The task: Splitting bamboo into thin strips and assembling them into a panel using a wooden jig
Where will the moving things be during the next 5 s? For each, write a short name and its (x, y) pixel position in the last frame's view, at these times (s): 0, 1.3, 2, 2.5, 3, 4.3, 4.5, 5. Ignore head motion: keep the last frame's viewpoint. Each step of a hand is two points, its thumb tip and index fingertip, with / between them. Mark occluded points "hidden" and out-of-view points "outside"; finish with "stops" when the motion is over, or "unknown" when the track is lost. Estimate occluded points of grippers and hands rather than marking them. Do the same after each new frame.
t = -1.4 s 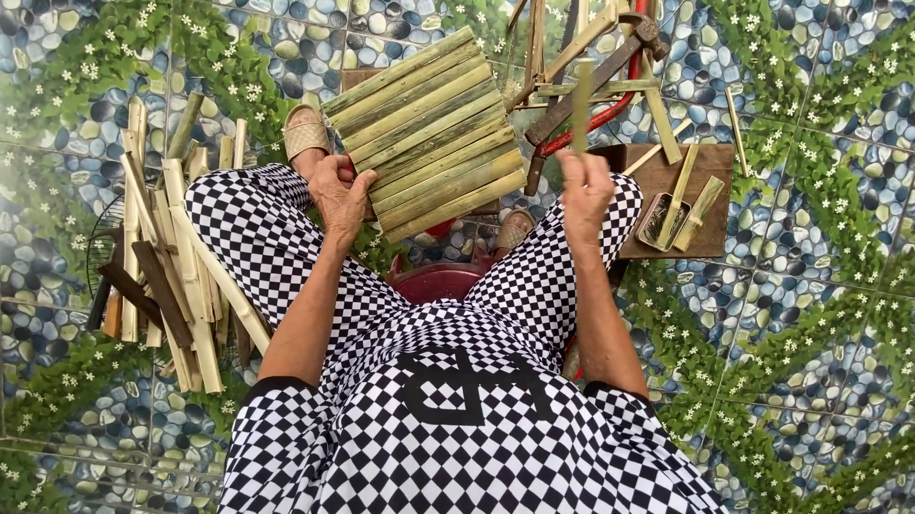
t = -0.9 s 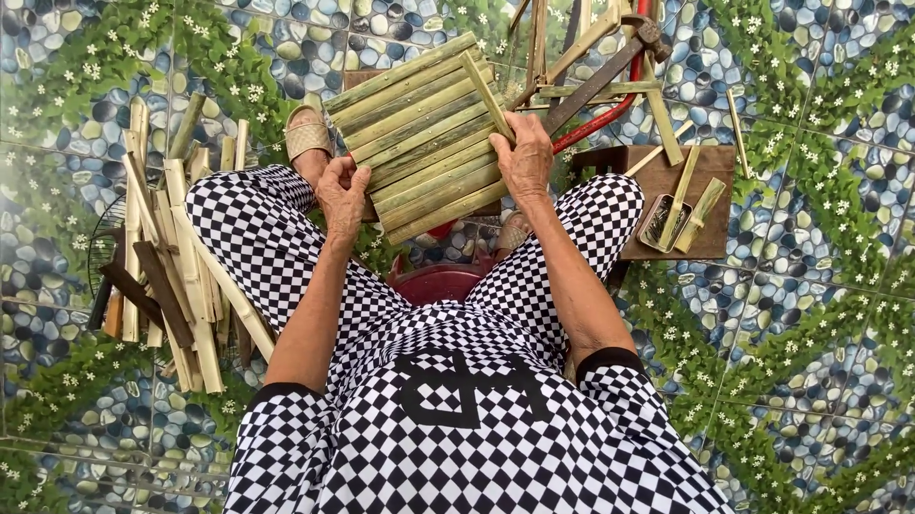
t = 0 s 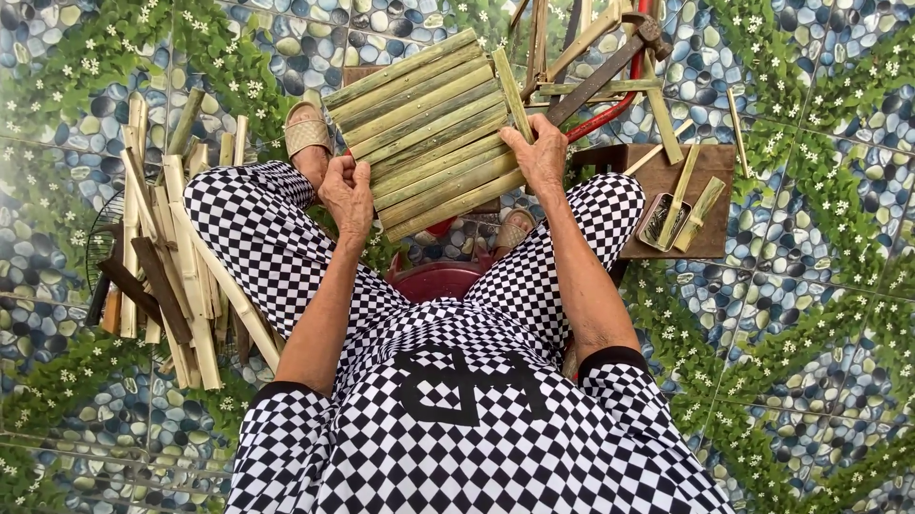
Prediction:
short bamboo strip: (512, 96) (520, 101) (522, 93) (520, 106) (529, 116) (512, 111) (502, 110) (506, 123)
left hand: (363, 162)/(358, 164) (367, 188)/(345, 166) (364, 186)/(364, 190) (352, 184)/(356, 191) (350, 173)/(352, 184) (477, 147)/(481, 109) stops
right hand: (499, 131)/(514, 128) (516, 145)/(512, 131) (494, 129)/(502, 131) (495, 146)/(505, 152) (493, 155)/(503, 161) (522, 148)/(512, 143) (505, 149)/(507, 139) (505, 160)/(507, 132)

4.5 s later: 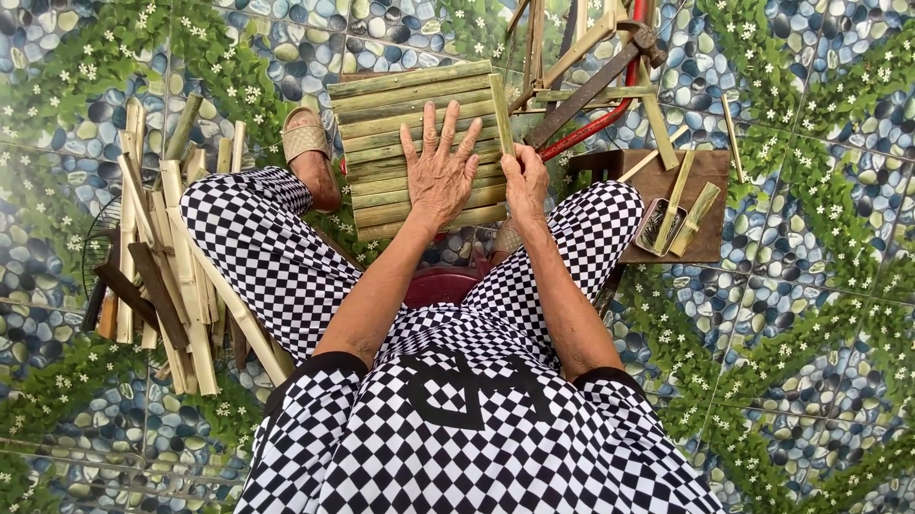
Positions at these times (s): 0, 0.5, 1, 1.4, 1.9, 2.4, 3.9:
right hand: (505, 157)/(507, 147) (505, 167)/(506, 140) (502, 166)/(505, 141) (505, 166)/(501, 150) (502, 161)/(501, 143) (511, 140)/(499, 144) (478, 147)/(487, 153)

